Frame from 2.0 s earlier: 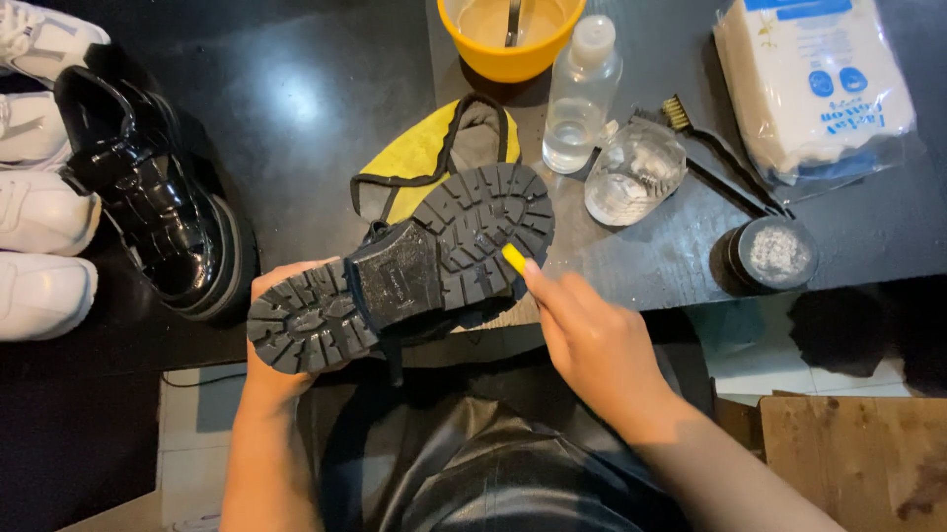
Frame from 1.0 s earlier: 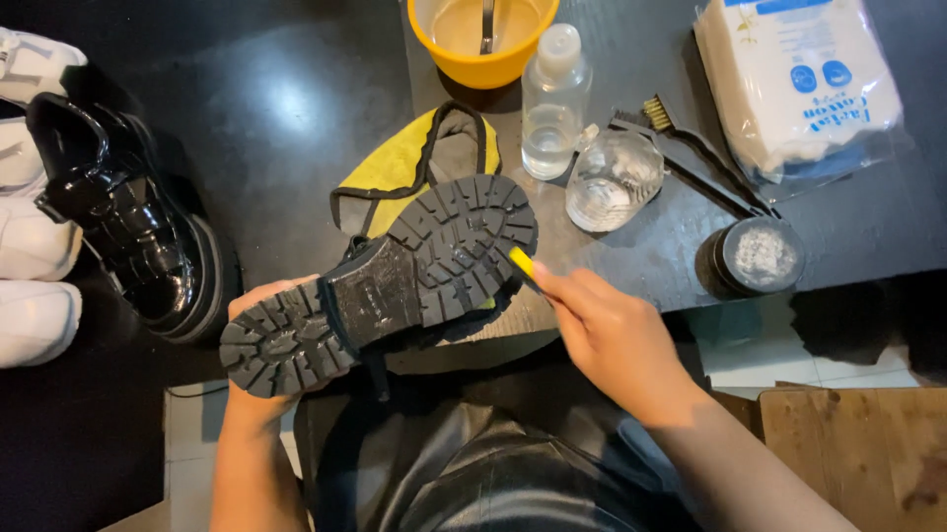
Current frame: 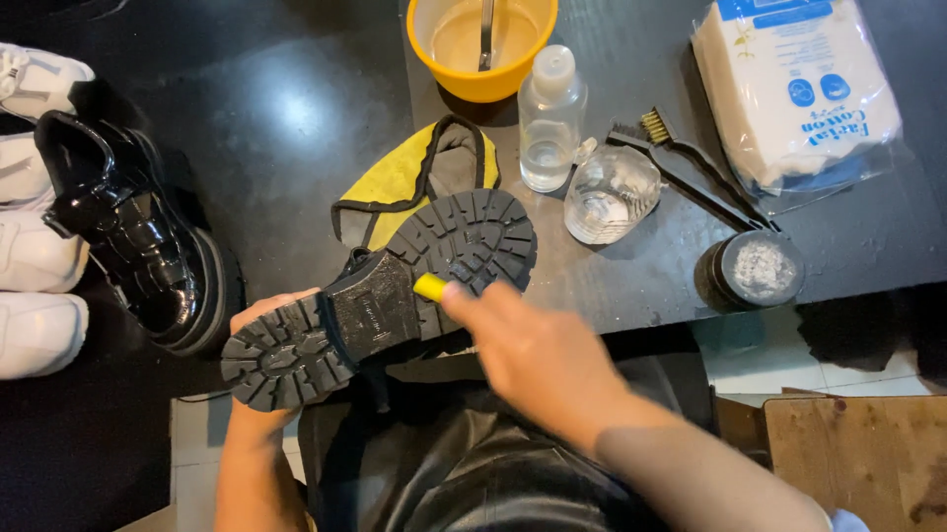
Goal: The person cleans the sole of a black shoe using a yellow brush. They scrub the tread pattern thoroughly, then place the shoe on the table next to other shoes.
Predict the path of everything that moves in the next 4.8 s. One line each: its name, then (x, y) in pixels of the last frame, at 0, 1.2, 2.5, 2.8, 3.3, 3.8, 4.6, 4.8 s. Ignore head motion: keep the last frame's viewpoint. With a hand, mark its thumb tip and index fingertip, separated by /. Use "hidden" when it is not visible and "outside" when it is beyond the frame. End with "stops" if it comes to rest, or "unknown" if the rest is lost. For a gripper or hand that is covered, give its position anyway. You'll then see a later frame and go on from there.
yellow brush: (511, 331) (511, 320) (562, 276) (573, 273) (510, 315) (501, 270) (540, 318) (488, 264)
left hand: (340, 339)/(327, 311) (340, 339)/(329, 314) (352, 327)/(350, 307) (335, 329)/(334, 308) (346, 334)/(338, 312) (347, 336)/(321, 305) (335, 334)/(314, 313) (340, 340)/(311, 312)
right hand: (482, 327)/(440, 299) (479, 321)/(436, 299) (544, 269)/(515, 249) (554, 258)/(530, 237) (480, 311)/(437, 291) (468, 259)/(437, 236) (510, 314)/(473, 274) (463, 264)/(421, 221)

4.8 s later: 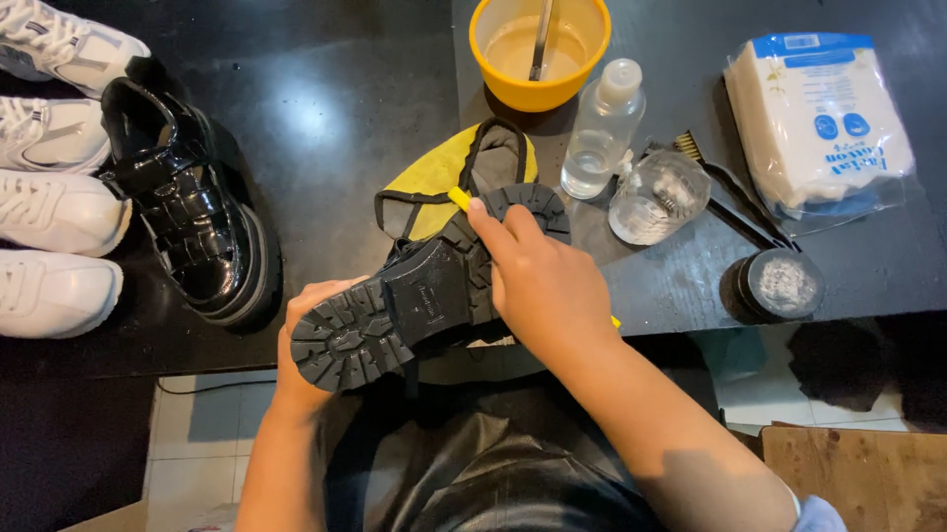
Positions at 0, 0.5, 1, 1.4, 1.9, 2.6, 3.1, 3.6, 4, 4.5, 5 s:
yellow brush: (533, 256) (526, 258) (531, 263) (556, 302) (574, 304) (564, 241) (587, 259) (591, 285) (581, 240) (595, 286) (565, 296)
left hand: (377, 320)/(352, 290) (373, 318)/(347, 286) (370, 325)/(346, 287) (368, 332)/(347, 291) (370, 328)/(347, 286) (374, 319)/(362, 286) (369, 319)/(358, 290) (374, 321)/(373, 295) (371, 310)/(367, 288) (385, 310)/(385, 288) (378, 312)/(377, 292)
right hand: (508, 254)/(472, 210) (502, 257)/(464, 215) (511, 269)/(473, 218) (527, 309)/(492, 254) (548, 313)/(505, 261) (539, 238)/(503, 196) (553, 251)/(522, 214) (569, 277)/(534, 235) (558, 216)/(532, 178) (561, 275)/(527, 242) (538, 294)/(496, 266)

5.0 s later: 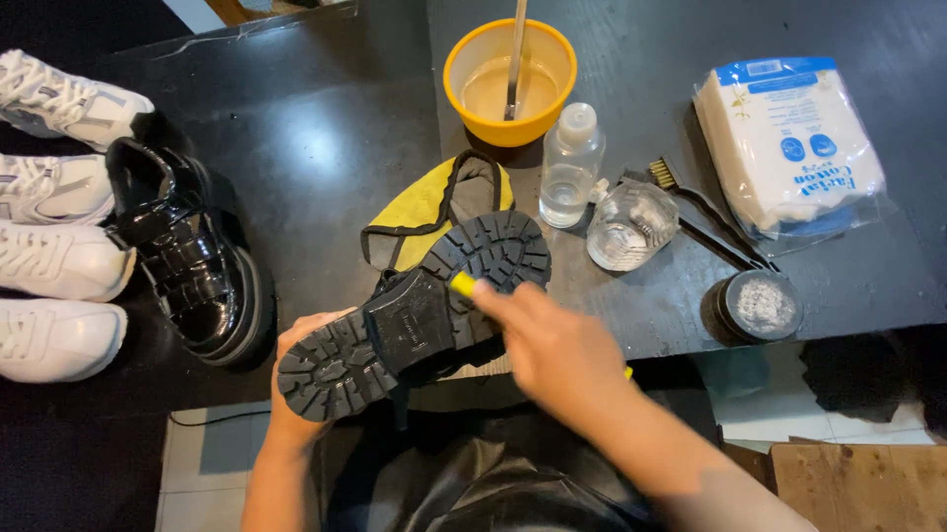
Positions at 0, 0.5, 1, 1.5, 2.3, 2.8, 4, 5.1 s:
yellow brush: (540, 327) (538, 321) (560, 351) (567, 346) (570, 287) (582, 299) (590, 304) (594, 318)
left hand: (365, 347)/(364, 328) (364, 351)/(363, 327) (353, 348)/(339, 313) (349, 338)/(348, 320) (358, 343)/(359, 322) (358, 355)/(354, 327) (364, 347)/(359, 319) (361, 350)/(350, 315)
right hand: (514, 326)/(472, 300) (509, 318)/(469, 286) (530, 351)/(492, 309) (540, 348)/(505, 309) (541, 276)/(509, 249) (551, 293)/(527, 253) (561, 297)/(540, 253) (573, 308)/(546, 262)

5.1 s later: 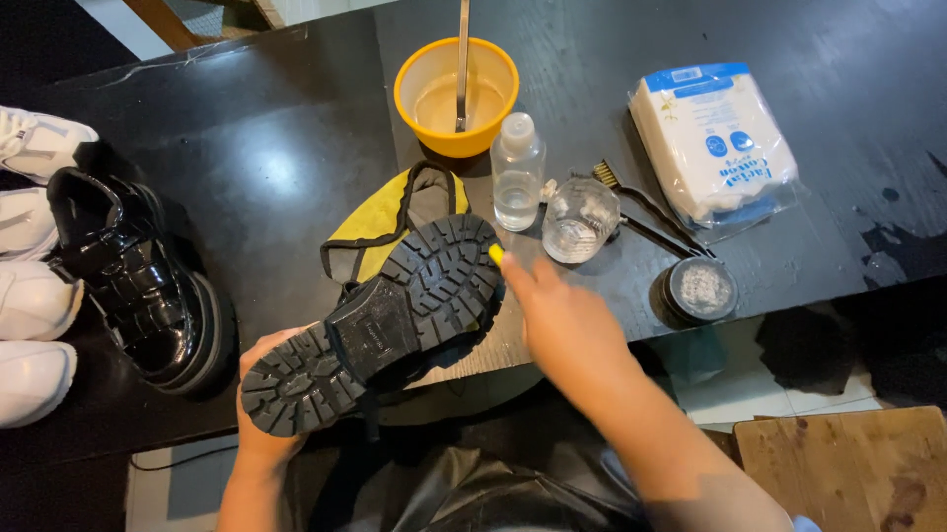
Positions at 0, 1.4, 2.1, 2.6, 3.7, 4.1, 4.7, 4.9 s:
black patent shoe with chunky sole: (373, 328) (406, 334) stops
yellow brush: (556, 315) (622, 198) (697, 206) (599, 297) (595, 293) (583, 291) (584, 292) (577, 280)
left hand: (331, 367)/(318, 333) (348, 376)/(326, 337) (349, 374)/(328, 338) (356, 378)/(338, 340) (361, 368)/(364, 337) stops
right hand: (536, 307)/(507, 266) (619, 217)/(603, 235) (637, 227)/(637, 223) (567, 284)/(552, 274) (564, 286)/(548, 269) (549, 282)/(532, 267) (551, 287)/(534, 270) (543, 268)/(526, 256)

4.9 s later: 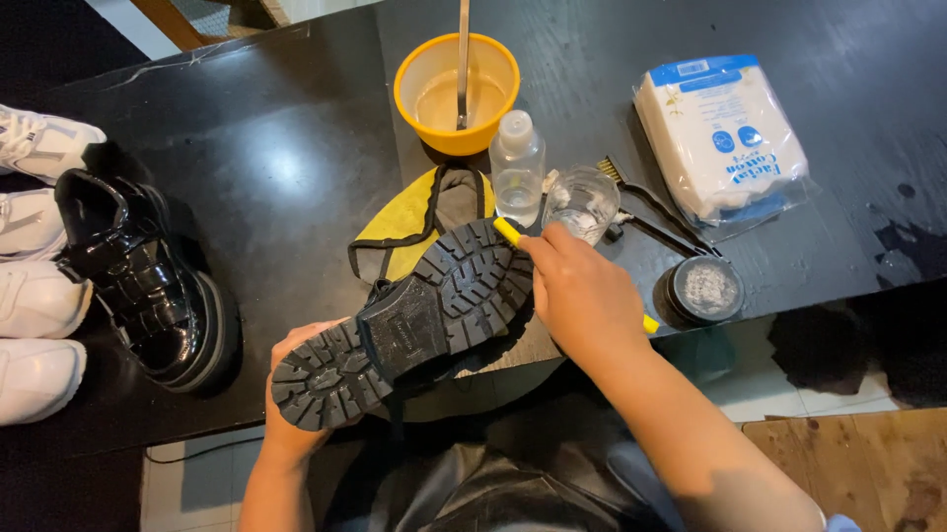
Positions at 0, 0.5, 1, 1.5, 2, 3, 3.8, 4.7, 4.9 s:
yellow brush: (574, 275) (571, 291) (574, 277) (574, 266) (570, 302) (563, 290) (560, 306) (564, 332) (547, 297)
left hand: (361, 362)/(364, 330) (355, 362)/(351, 328) (352, 359)/(343, 324) (351, 363)/(345, 327) (351, 367)/(325, 331) stops
right hand: (540, 264)/(523, 251) (545, 304)/(524, 256) (542, 276)/(530, 254) (543, 268)/(533, 250) (543, 311)/(521, 273) (528, 285)/(511, 266) (523, 301)/(508, 283) (528, 324)/(508, 301) (516, 291)/(495, 270)

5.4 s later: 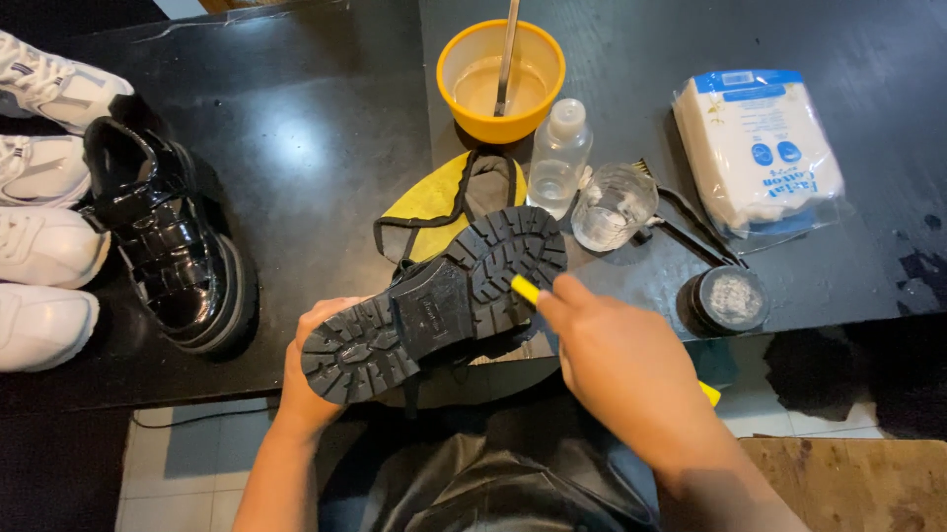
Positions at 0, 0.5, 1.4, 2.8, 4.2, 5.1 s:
black patent shoe with chunky sole: (432, 309) (431, 312) (434, 309) (432, 310) (365, 330) (431, 308)
yellow brush: (613, 338) (571, 305) (568, 299) (594, 326) (589, 285) (589, 285)
left hand: (371, 346)/(351, 306) (369, 350)/(351, 310) (382, 345)/(354, 307) (378, 345)/(355, 313) (272, 406)/(273, 430) (271, 335)/(266, 327)
right hand: (575, 341)/(551, 321) (538, 308)/(520, 275) (531, 294)/(511, 277) (567, 312)/(538, 297) (541, 272)/(490, 237) (534, 304)/(529, 236)

